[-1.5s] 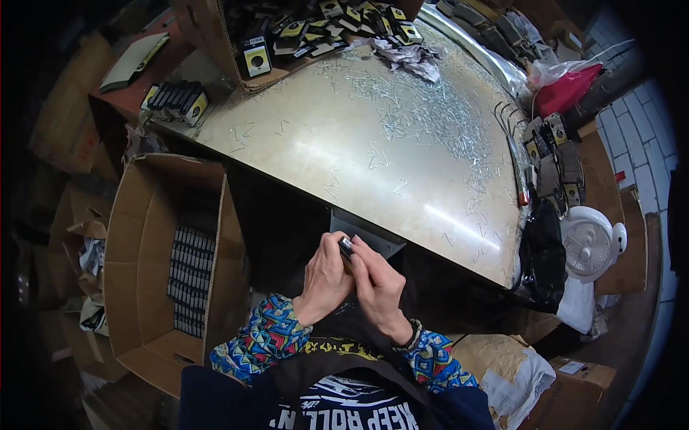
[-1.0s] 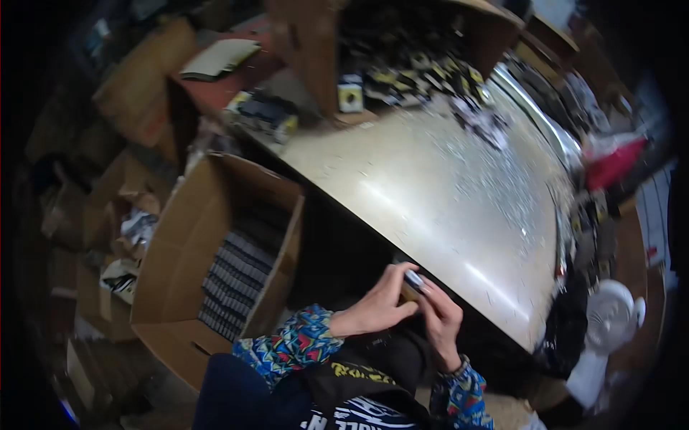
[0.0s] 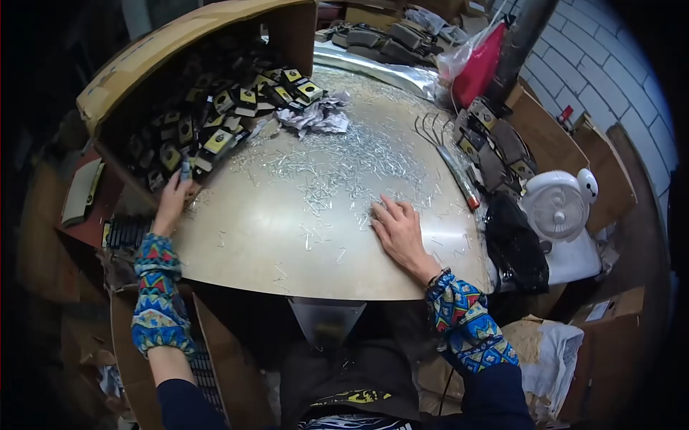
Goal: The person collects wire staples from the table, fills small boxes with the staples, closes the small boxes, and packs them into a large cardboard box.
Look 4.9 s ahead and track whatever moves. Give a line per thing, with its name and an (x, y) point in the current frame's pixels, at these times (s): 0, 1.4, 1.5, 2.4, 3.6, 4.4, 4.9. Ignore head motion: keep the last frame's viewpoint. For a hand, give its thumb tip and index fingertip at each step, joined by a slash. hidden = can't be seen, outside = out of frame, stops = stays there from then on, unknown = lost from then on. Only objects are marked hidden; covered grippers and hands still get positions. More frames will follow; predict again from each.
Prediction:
small black and yellow box: (185, 172) (327, 364) (328, 366) (327, 356) (311, 347) (312, 339) (299, 332)
bunch of wire staples: (371, 204) (311, 260) (312, 280) (310, 347) (305, 345) hidden hidden
left hand: (185, 179)/(185, 172) (321, 350)/(321, 346) (321, 354)/(320, 349) (337, 361)/(317, 344) (328, 354)/(294, 329) (324, 345)/(299, 328) (313, 334)/(289, 313)
right hand: (375, 224)/(375, 207) (305, 275)/(308, 250) (306, 294)/(311, 269) (330, 324)/(313, 317) (326, 342)/(322, 335) (319, 340)/(315, 329) (307, 339)/(296, 329)

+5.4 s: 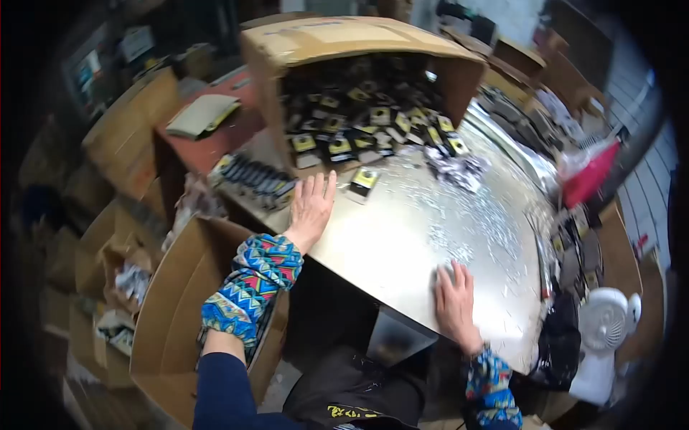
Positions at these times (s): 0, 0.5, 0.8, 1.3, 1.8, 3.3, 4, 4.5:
small black and yellow box: (330, 260) (289, 195) stops
small black and yellow box: (364, 182) (396, 188) (399, 243) (367, 312) (367, 375) (395, 341) (400, 343) (394, 334)
bunch of wire staples: (450, 269) (491, 254) (462, 269) (451, 279) (416, 302) (400, 338) (399, 333) (398, 329)
left hand: (326, 195)/(328, 173) (406, 191)/(395, 163) (397, 254)/(396, 223) (370, 292)/(376, 288) (369, 362)/(372, 360) (398, 358)/(391, 316) (405, 351)/(400, 319) (405, 347)/(391, 311)
right hand: (439, 285)/(441, 270) (479, 264)/(486, 251) (457, 280)/(464, 260) (469, 272)/(473, 259) (400, 310)/(416, 289) (415, 337)/(416, 332) (401, 343)/(407, 333) (411, 344)/(414, 330)

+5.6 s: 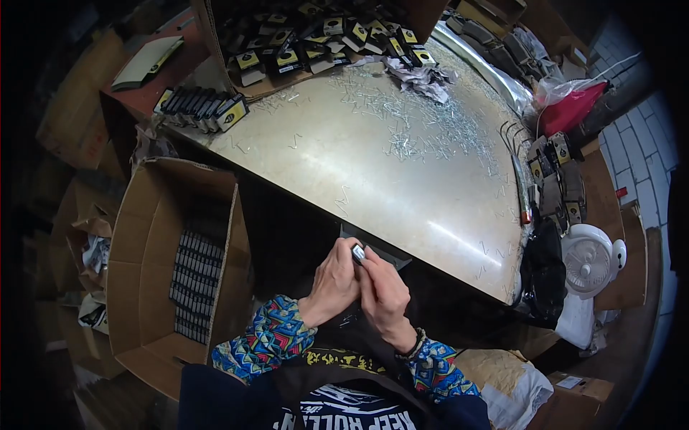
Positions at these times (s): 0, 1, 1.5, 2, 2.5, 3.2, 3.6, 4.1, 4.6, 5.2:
small black and yellow box: (357, 256) (245, 113) stops
small black and yellow box: hidden hidden (288, 45) (319, 192) (308, 267) (337, 310) (341, 298) (326, 294) (351, 272) (354, 272)
bunch of wire staples: hidden (417, 141) (467, 193) (464, 202) (401, 160) (352, 279) (342, 292) (322, 292) (357, 266) hidden
left hand: (367, 270)/(357, 245) (253, 70)/(253, 67) (279, 46)/(287, 41) (323, 157)/(336, 159) (307, 250)/(312, 244) (340, 295)/(341, 288) (346, 307)/(334, 283) (343, 304)/(325, 271) (362, 286)/(347, 247) (362, 286)/(350, 252)
right hand: (366, 266)/(368, 256) (416, 153)/(420, 138) (480, 196)/(487, 186) (482, 216)/(498, 205) (391, 171)/(394, 146) (361, 258)/(369, 230) (356, 292)/(348, 271) (358, 297)/(356, 281) (371, 279)/(374, 263) (365, 274)/(366, 260)

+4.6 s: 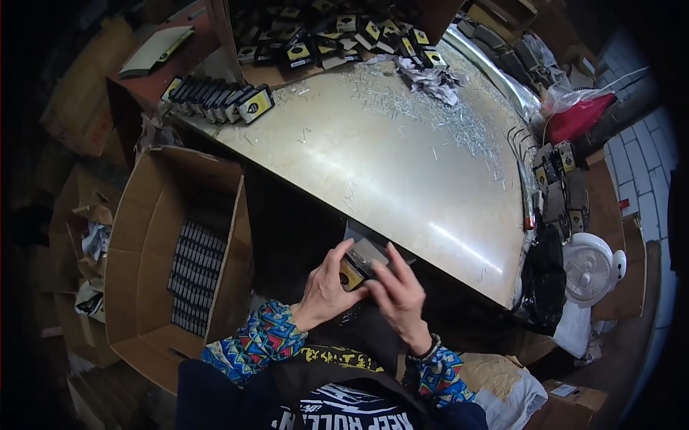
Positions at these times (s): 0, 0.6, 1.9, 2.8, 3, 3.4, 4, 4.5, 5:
small black and yellow box: (355, 269) (358, 269) (336, 202) (260, 114) stops
small black and yellow box: hidden hidden hidden (339, 48) (345, 71) (303, 232) (342, 306) (338, 292) (343, 285)
bunch of wire staples: hidden hidden hidden (461, 149) (441, 153) (421, 175) (356, 269) (339, 285) (341, 285)
left hand: (366, 284)/(352, 244) (366, 284)/(355, 249) (351, 218)/(328, 182) (340, 55)/(337, 40) (361, 77)/(351, 68) (302, 208)/(313, 205) (340, 289)/(342, 286) (348, 304)/(336, 280) (351, 295)/(344, 254)
right hand: (376, 277)/(379, 261) (369, 271)/(370, 258) (389, 258)/(390, 242) (461, 159)/(466, 148) (455, 170)/(461, 157) (436, 176)/(436, 160) (367, 250)/(376, 223) (347, 306)/(340, 291) (367, 279)/(367, 268)

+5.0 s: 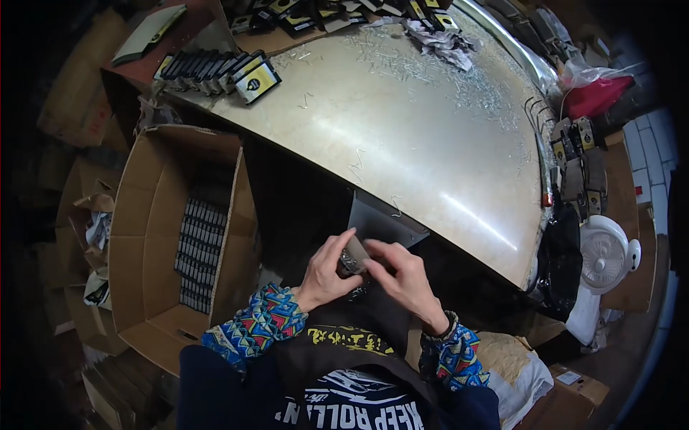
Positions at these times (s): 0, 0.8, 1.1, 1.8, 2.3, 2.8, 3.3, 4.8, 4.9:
small black and yellow box: (351, 261) (371, 226) (368, 223) (372, 228) (375, 239) (370, 229) (313, 124) (273, 90) (273, 90)
bunch of wire staples: (349, 261) (378, 219) (376, 215) (381, 219) hidden hidden hidden hidden hidden
left hand: (359, 272)/(351, 228) (380, 249)/(367, 202) (383, 246)/(365, 199) (387, 250)/(371, 195) (386, 249)/(381, 209) (377, 240)/(365, 209) (332, 139)/(325, 109) (364, 134)/(362, 88) (354, 141)/(351, 99)
right hand: (377, 255)/(376, 243) (390, 232)/(399, 201) (406, 227)/(419, 195) (398, 237)/(401, 227) (386, 241)/(392, 221) (382, 233)/(385, 220) (395, 198)/(399, 174) (483, 131)/(485, 118) (478, 122)/(482, 108)

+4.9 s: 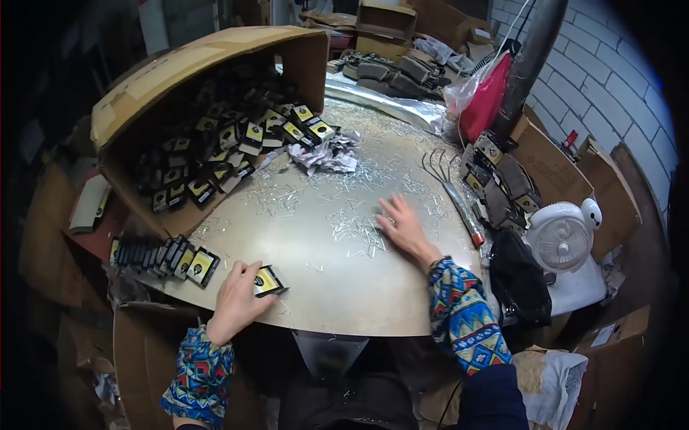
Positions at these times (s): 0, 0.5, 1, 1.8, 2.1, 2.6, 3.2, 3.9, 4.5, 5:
small black and yellow box: (266, 282) (265, 351) (325, 392) (316, 390) (303, 387) (309, 367) (303, 362) (315, 372) (308, 365) (314, 366)
bunch of wire staples: (361, 230) (334, 263) (317, 327) (314, 388) (302, 386) (312, 362) (304, 355) hidden hidden hidden
left hand: (271, 297)/(257, 264) (250, 330)/(264, 329) (325, 380)/(322, 376) (325, 398)/(306, 378) (324, 395)/(293, 369) (328, 376)/(296, 346) (325, 369)/(284, 338) (331, 385)/(317, 350) (317, 371)/(296, 348) (321, 374)/(302, 353)
right hand: (376, 219)/(376, 202) (337, 253)/(336, 234) (307, 339)/(307, 315) (327, 390)/(316, 379) (327, 378)/(321, 368) (329, 357)/(326, 348) (332, 367)/(325, 353) (326, 376)/(317, 358) (317, 369)/(314, 358) (319, 367)/(315, 357)

